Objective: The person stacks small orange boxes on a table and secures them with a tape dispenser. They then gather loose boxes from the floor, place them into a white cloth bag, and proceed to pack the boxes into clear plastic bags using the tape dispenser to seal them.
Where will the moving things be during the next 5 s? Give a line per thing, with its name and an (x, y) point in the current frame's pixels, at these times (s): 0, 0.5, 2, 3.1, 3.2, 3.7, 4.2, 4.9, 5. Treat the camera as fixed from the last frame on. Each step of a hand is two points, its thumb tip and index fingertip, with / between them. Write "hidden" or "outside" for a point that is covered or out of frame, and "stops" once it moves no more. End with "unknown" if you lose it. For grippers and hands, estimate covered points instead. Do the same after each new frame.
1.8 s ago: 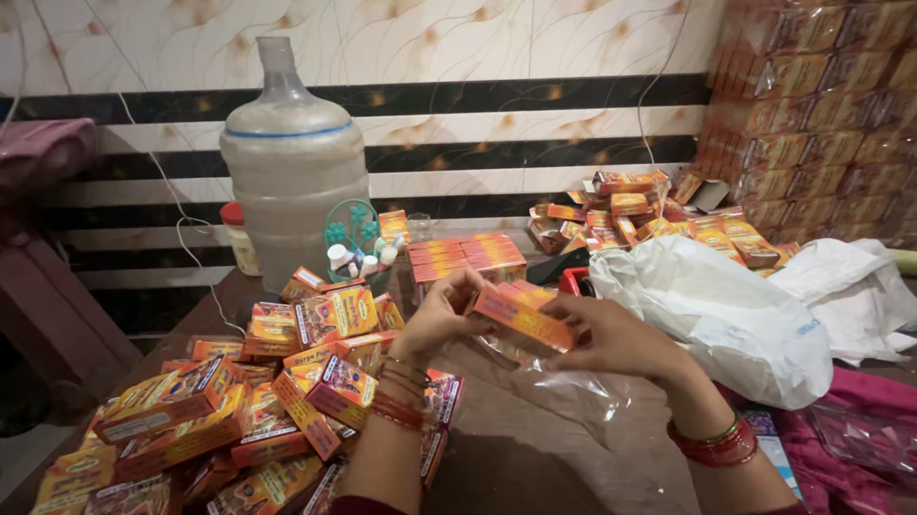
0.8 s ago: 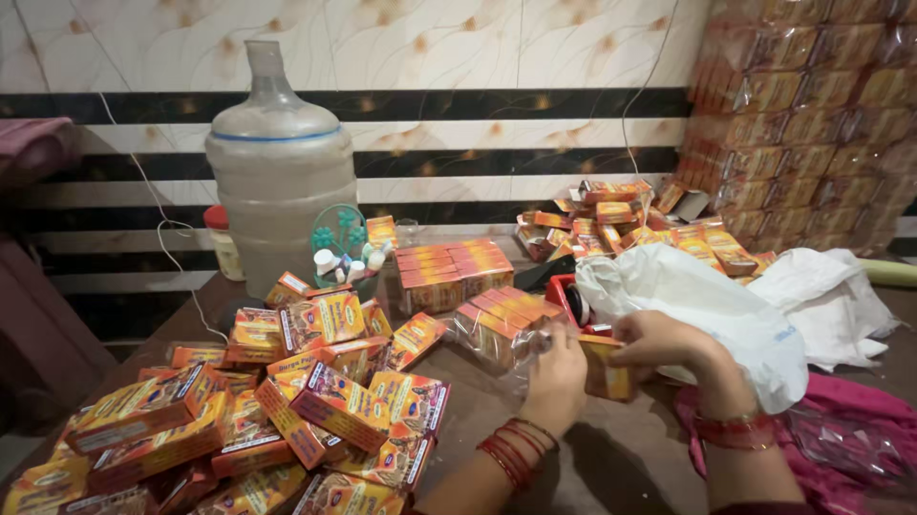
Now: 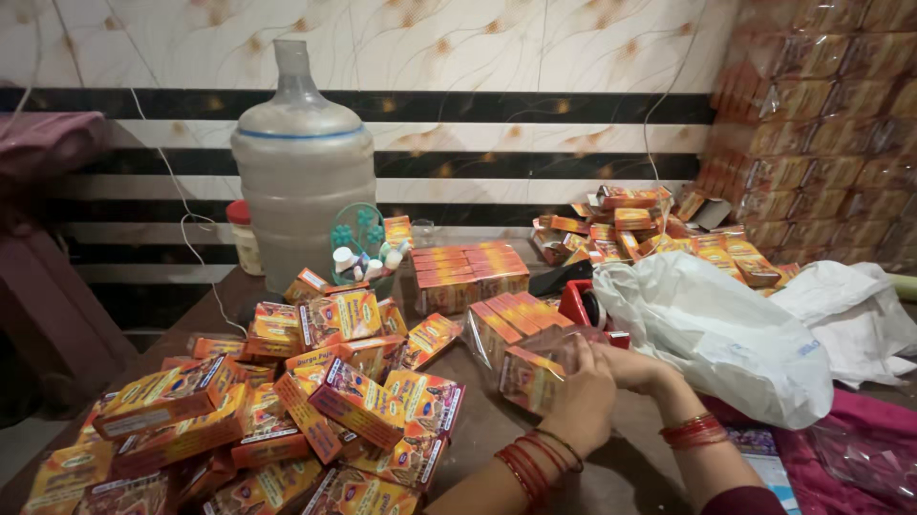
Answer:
small orange box: (533, 381) (506, 361) (470, 326) stops
small orange box: (357, 402) (357, 402) (357, 402) (374, 408) (377, 412) (475, 306) (597, 297) (587, 359) (576, 360)
clear plastic bag: (533, 351) (525, 347) (510, 333) (521, 357) (540, 372) (540, 372) (540, 372) (521, 349) (518, 347)
left hand: (594, 410)/(590, 350) (580, 389)/(579, 342) (557, 389)/(557, 378) (371, 376)/(351, 354) (366, 387)/(347, 361) (440, 321)/(427, 290) (560, 338)/(560, 333) (555, 371)/(557, 351) (556, 369)/(555, 338)
right hand: (577, 377)/(564, 375) (538, 373)/(535, 355) (518, 346)/(520, 330) (538, 391)/(522, 355) (529, 395)/(512, 356) (503, 374)/(500, 307) (630, 269)/(597, 261) (601, 357)/(614, 347) (585, 357)/(596, 353)

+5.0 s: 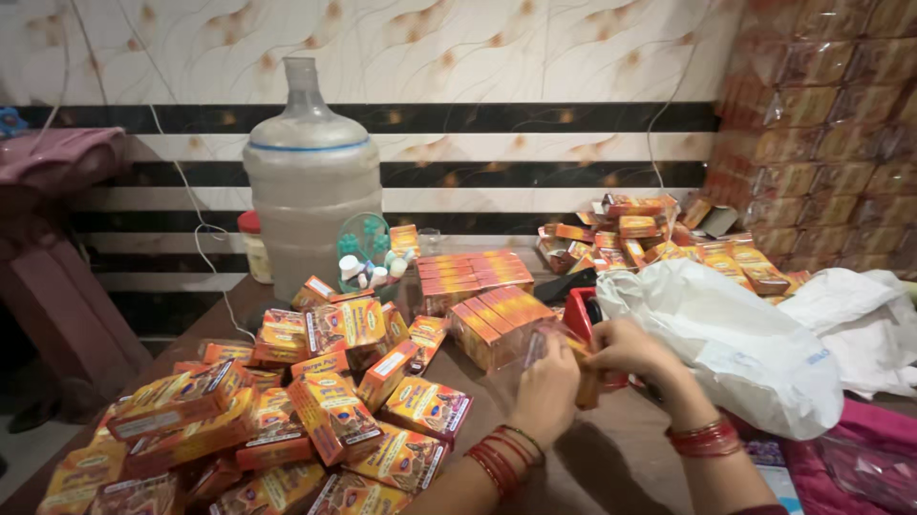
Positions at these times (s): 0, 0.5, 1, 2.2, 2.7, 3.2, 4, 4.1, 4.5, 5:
small orange box: (579, 366) (510, 366) (504, 375) (514, 350) stops
small orange box: (387, 373) (387, 373) (387, 373) (387, 373) (415, 339) (587, 290) (654, 355) (650, 355) (599, 357) (534, 335)
clear plastic bag: (519, 352) (515, 341) (513, 349) (526, 363) (521, 363) (527, 372) (544, 357) (550, 360) (542, 349) (536, 334)
left hand: (560, 375)/(559, 343) (562, 398)/(563, 349) (563, 388)/(563, 338) (508, 353)/(500, 330) (426, 317)/(407, 311) (550, 334)/(544, 303) (597, 330)/(594, 327) (609, 328)/(611, 323) (605, 326)/(606, 322) (626, 346)/(625, 336)
right hand: (590, 363)/(600, 360) (551, 373)/(535, 345) (544, 392)/(526, 361) (550, 398)/(534, 373) (574, 355)/(584, 352) (607, 325)/(625, 311) (657, 383)/(678, 377) (649, 382)/(668, 374) (580, 364)/(595, 360) (562, 373)/(557, 358)

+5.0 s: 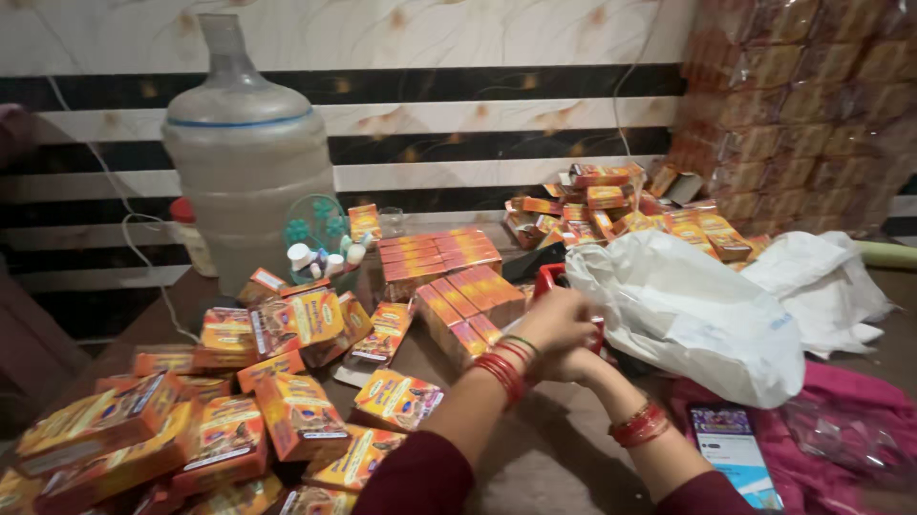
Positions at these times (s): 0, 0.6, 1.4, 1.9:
small orange box: (489, 335) (480, 402) (480, 402) hidden
small orange box: (396, 401) (408, 408) (475, 306) (488, 322)
clear plastic bag: (494, 326) (486, 359) (502, 419) (502, 419)
left hand: (590, 332)/(588, 322) (410, 425)/(387, 386) (499, 369)/(431, 276) (425, 287)/(512, 299)
right hand: (525, 361)/(520, 345) (564, 375)/(560, 377) (476, 361)/(485, 296) (500, 386)/(490, 296)

